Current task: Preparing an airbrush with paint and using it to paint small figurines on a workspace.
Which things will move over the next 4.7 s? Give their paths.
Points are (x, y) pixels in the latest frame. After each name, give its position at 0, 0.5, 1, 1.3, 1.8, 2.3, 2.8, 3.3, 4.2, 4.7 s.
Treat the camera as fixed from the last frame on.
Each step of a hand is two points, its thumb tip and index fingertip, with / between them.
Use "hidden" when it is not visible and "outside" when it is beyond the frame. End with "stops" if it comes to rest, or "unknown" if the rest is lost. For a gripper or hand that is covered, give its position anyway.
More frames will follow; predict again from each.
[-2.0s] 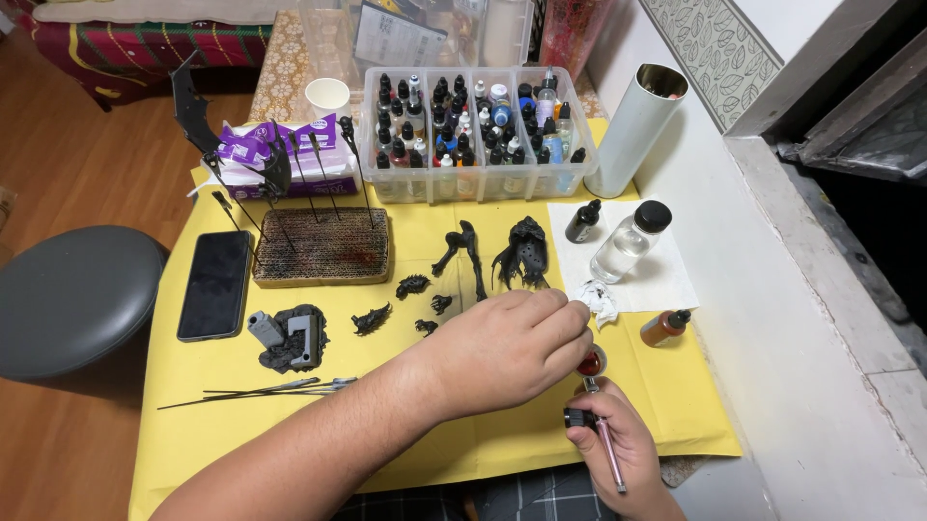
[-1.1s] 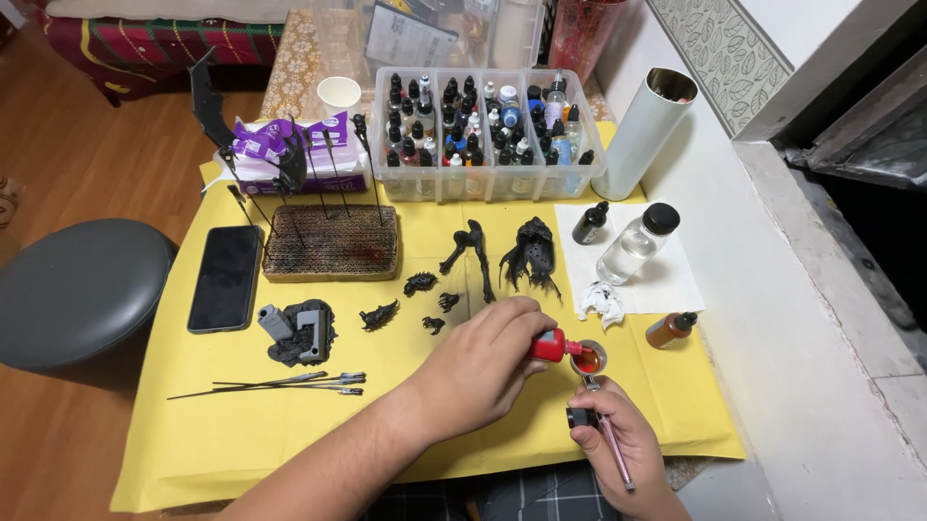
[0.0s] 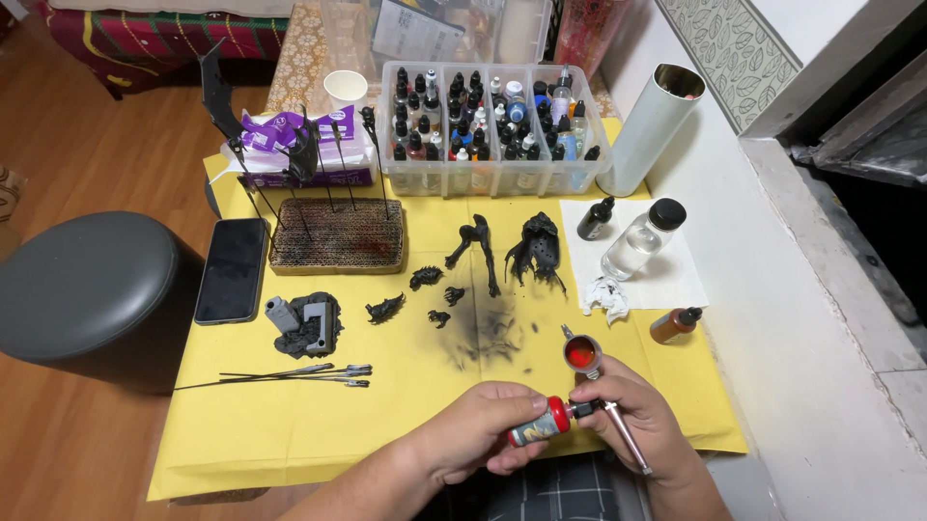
silver airbrush: (605, 402) (603, 389) (603, 386) (602, 381) (607, 390) (605, 390) (607, 392) (646, 394) (643, 409) (643, 409)
red paint bottle: (537, 424) (537, 407) (540, 406) (547, 405) (553, 405) (557, 403) (563, 405) (525, 377) (485, 367) (471, 334)
black bottle cap: (582, 410) (578, 394) (580, 393) (586, 392) (586, 396) (587, 395) (588, 397) (547, 368) (490, 359) (474, 328)
left hand: (547, 403)/(546, 429) (553, 415)/(549, 400) (558, 418)/(550, 397) (563, 420)/(551, 393) (562, 415)/(552, 392) (561, 416)/(553, 392) (561, 416)/(559, 394) (528, 387)/(535, 365) (492, 380)/(490, 349) (473, 347)/(476, 329)
right hand: (582, 416)/(571, 400) (580, 402)/(571, 384) (587, 402)/(572, 377) (586, 400)/(571, 373) (588, 400)/(576, 387) (591, 405)/(575, 382) (589, 399)/(576, 395) (636, 393)/(616, 391) (636, 413)/(612, 417) (634, 415)/(612, 411)

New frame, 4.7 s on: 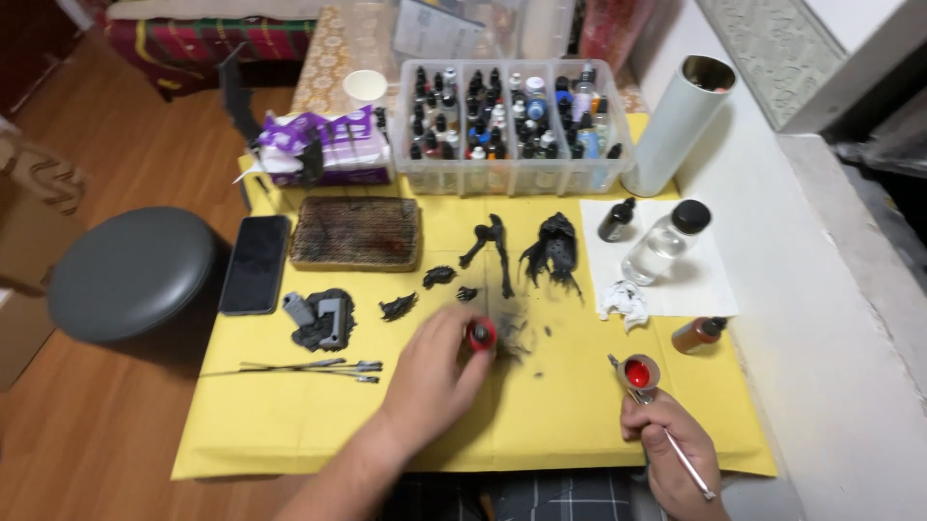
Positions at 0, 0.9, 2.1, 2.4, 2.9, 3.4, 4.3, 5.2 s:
silver airbrush: (659, 423) (667, 422) (717, 447) (735, 450) (721, 438) (722, 437) (750, 419) (640, 376)
red paint bottle: (479, 337) (457, 211) (610, 246) stops
black bottle cap: (482, 331) hidden (622, 230) stops
brown paint bottle: (698, 334) (698, 334) (698, 334) (702, 326) (605, 179) (603, 202) stops
left hand: (481, 351)/(485, 332) (450, 222)/(454, 222) (707, 324)/(695, 310) (714, 322)/(691, 319) (596, 173)/(600, 176) (577, 190)/(600, 191) (604, 409)/(606, 403) (564, 409)/(552, 413)
right hand: (649, 429)/(626, 422) (662, 431)/(634, 435) (715, 455)/(680, 455) (733, 460)/(694, 455) (721, 446)/(683, 449) (721, 447)/(686, 448) (721, 397)/(705, 414) (618, 364)/(609, 372)

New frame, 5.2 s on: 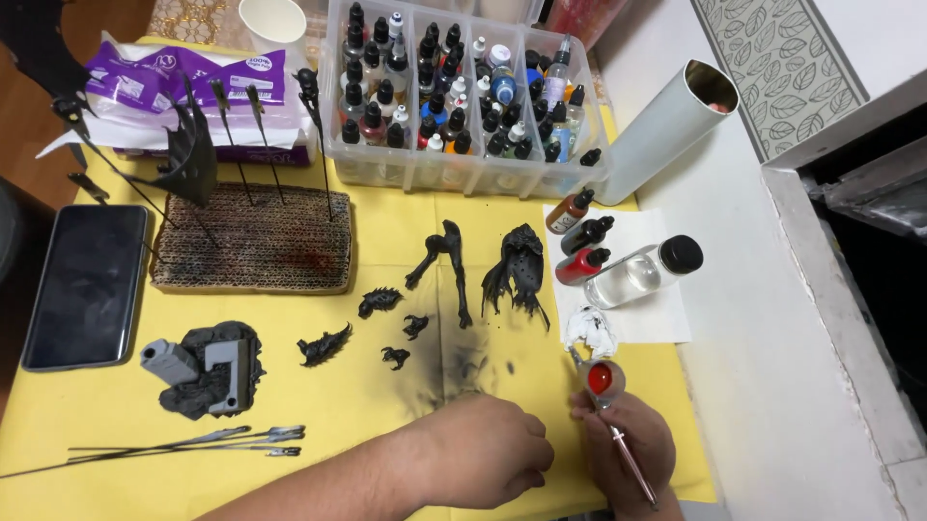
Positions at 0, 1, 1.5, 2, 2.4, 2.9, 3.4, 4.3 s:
silver airbrush: (611, 424) (587, 411) (594, 406) (594, 398) (593, 401) (595, 399) (604, 397) (605, 394)
left hand: (538, 476)/(520, 474) (541, 475)/(534, 470) (541, 476)/(536, 470) (538, 474)/(536, 469) (539, 474)/(534, 469) (539, 474)/(533, 466) (539, 480)/(536, 472) (150, 465)/(154, 467)
right hand: (590, 411)/(576, 416) (584, 411)/(573, 399) (589, 412)/(577, 400) (587, 409)/(576, 401) (588, 408)/(575, 399) (588, 406)/(577, 398) (594, 406)/(582, 396) (596, 399)/(588, 385)

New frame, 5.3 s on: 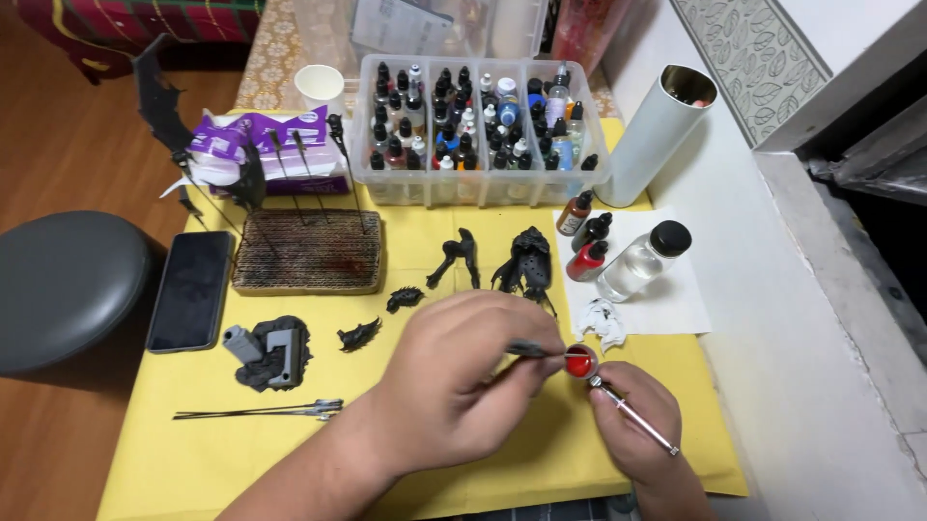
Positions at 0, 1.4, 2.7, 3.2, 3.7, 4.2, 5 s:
thin stick with alligator clip: (536, 352) (571, 357) (550, 344) (546, 335) (542, 338) stops
left hand: (544, 350)/(553, 351) (567, 358)/(552, 364) (553, 344)/(553, 344) (548, 336)/(549, 339) (554, 345)/(553, 343) (544, 344)/(542, 345) (540, 338)/(534, 338)

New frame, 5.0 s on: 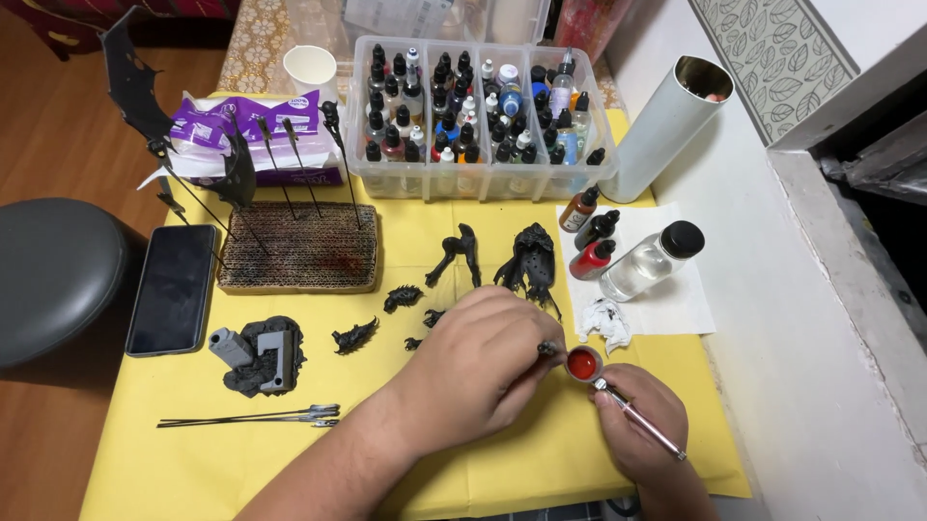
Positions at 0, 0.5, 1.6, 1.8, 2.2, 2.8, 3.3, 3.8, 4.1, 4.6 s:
left hand: (555, 353)/(549, 352) (547, 349)/(548, 355) (553, 359)/(562, 366) (554, 357)/(559, 358) (545, 346)/(555, 349) (553, 357)/(555, 359) (560, 359)/(568, 360) (539, 345)/(549, 347) stops

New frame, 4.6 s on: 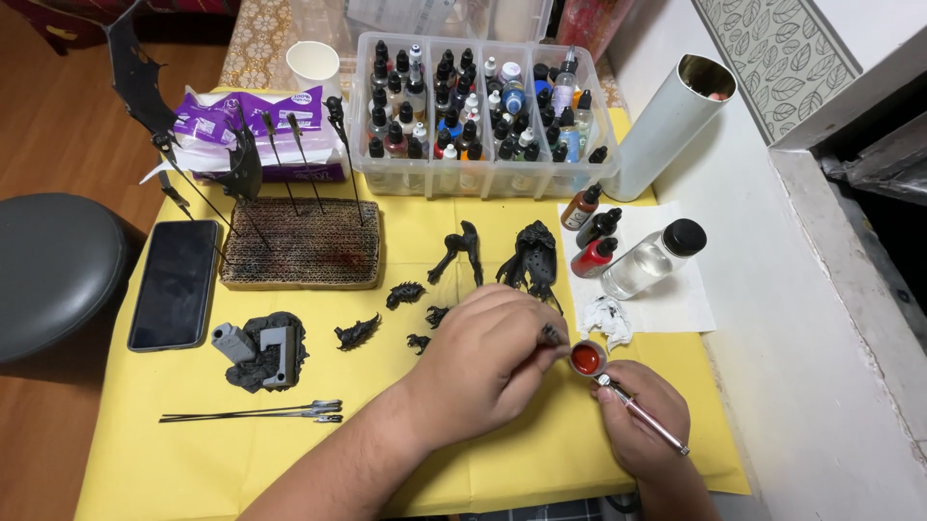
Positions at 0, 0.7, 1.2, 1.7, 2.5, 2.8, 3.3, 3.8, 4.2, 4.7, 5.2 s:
thin stick with alligator clip: (556, 339) (560, 345) (552, 336) (560, 345) (566, 374) (564, 371) (576, 391) (563, 369) (571, 382) stops
left hand: (553, 343)/(556, 345) (563, 346)/(560, 347) (559, 340)/(553, 339) (565, 352)/(565, 352) (561, 361)/(567, 368) (553, 363)/(562, 365) (572, 385)/(579, 383) (558, 366)/(565, 364) (574, 377)/(574, 371) (571, 376)/(572, 373) (571, 377)/(575, 379)
right hand: (603, 388)/(598, 376) (603, 386)/(599, 376) (605, 387)/(600, 376) (604, 388)/(598, 374) (609, 390)/(606, 375) (609, 394)/(617, 381) (612, 393)/(627, 390) (606, 398)/(620, 397) (605, 394)/(621, 392) stops

